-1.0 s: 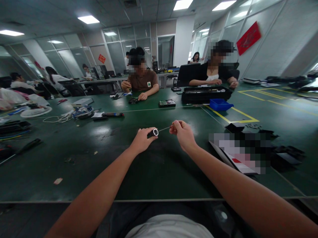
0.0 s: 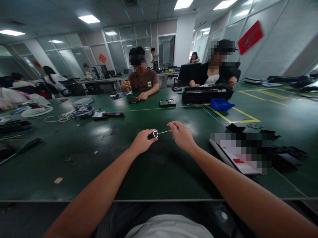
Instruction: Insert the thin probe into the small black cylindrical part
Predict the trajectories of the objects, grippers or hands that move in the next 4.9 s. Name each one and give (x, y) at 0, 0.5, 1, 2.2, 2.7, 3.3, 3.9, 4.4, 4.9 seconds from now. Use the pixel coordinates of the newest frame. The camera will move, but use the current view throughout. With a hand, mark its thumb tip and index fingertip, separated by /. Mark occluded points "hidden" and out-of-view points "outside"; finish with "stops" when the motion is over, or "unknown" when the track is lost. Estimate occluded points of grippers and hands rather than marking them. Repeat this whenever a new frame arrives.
right hand: (170, 124)/(167, 126) (170, 124)/(170, 125) (175, 120)/(174, 125) (173, 120)/(171, 126) (172, 120)/(172, 128) (169, 121)/(174, 135) (172, 123)/(169, 126) (176, 121)/(175, 126) (171, 121)/(171, 126)

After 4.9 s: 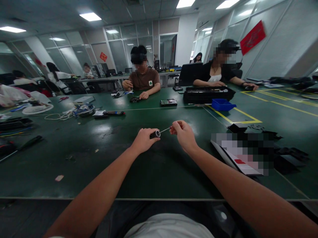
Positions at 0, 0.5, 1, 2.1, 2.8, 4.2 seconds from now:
small black cylinder with silver rim: (155, 134) (154, 136) (154, 135) (155, 136) (154, 136) (175, 139)
thin metal probe with red handle: (168, 128) (168, 131) (167, 130) (167, 129) (168, 130) (177, 120)
left hand: (159, 139)/(160, 132) (159, 140)/(160, 134) (158, 138)/(158, 131) (159, 140)/(160, 134) (158, 139)/(159, 133) (179, 144)/(176, 140)
right hand: (173, 121)/(172, 125) (171, 123)/(170, 130) (173, 124)/(172, 126) (170, 123)/(171, 128) (172, 124)/(171, 124) (188, 115)/(185, 117)

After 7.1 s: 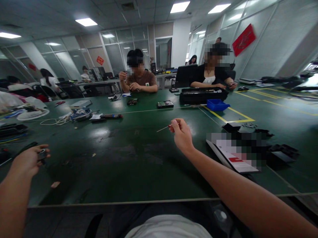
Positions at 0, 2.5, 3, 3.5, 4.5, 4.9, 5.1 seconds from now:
small black cylinder with silver rim: (42, 155) (36, 156) (43, 153) (85, 146) (153, 134) stops
left hand: (45, 151)/(46, 148) (39, 152)/(39, 148) (41, 148)/(45, 148) unknown

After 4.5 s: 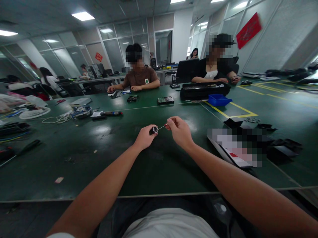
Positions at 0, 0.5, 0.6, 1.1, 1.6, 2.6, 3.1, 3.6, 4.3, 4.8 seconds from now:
right hand: (168, 119)/(167, 122) (170, 118)/(168, 121) (168, 119)/(167, 122) (169, 118)/(169, 123) (167, 118)/(171, 128) (169, 121)/(167, 120) (174, 117)/(173, 121) (172, 117)/(171, 121) (174, 117)/(172, 120) (172, 118)/(171, 123)

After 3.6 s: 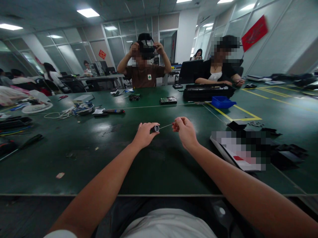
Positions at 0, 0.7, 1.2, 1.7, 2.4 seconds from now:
left hand: (158, 132)/(160, 126) (159, 134)/(160, 128) (158, 135)/(159, 129) (156, 129)/(156, 123) (168, 138)/(167, 135)

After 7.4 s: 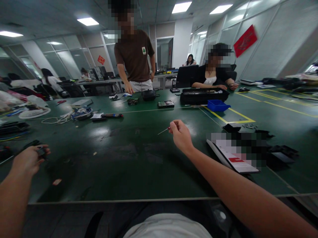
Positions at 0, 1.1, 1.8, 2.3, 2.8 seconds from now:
thin metal probe with red handle: (166, 130) (166, 137) (162, 130) stops
right hand: (172, 122)/(170, 126) (169, 123)/(169, 130) (166, 125)/(165, 128) (164, 128)/(166, 131) (167, 127)/(164, 127)

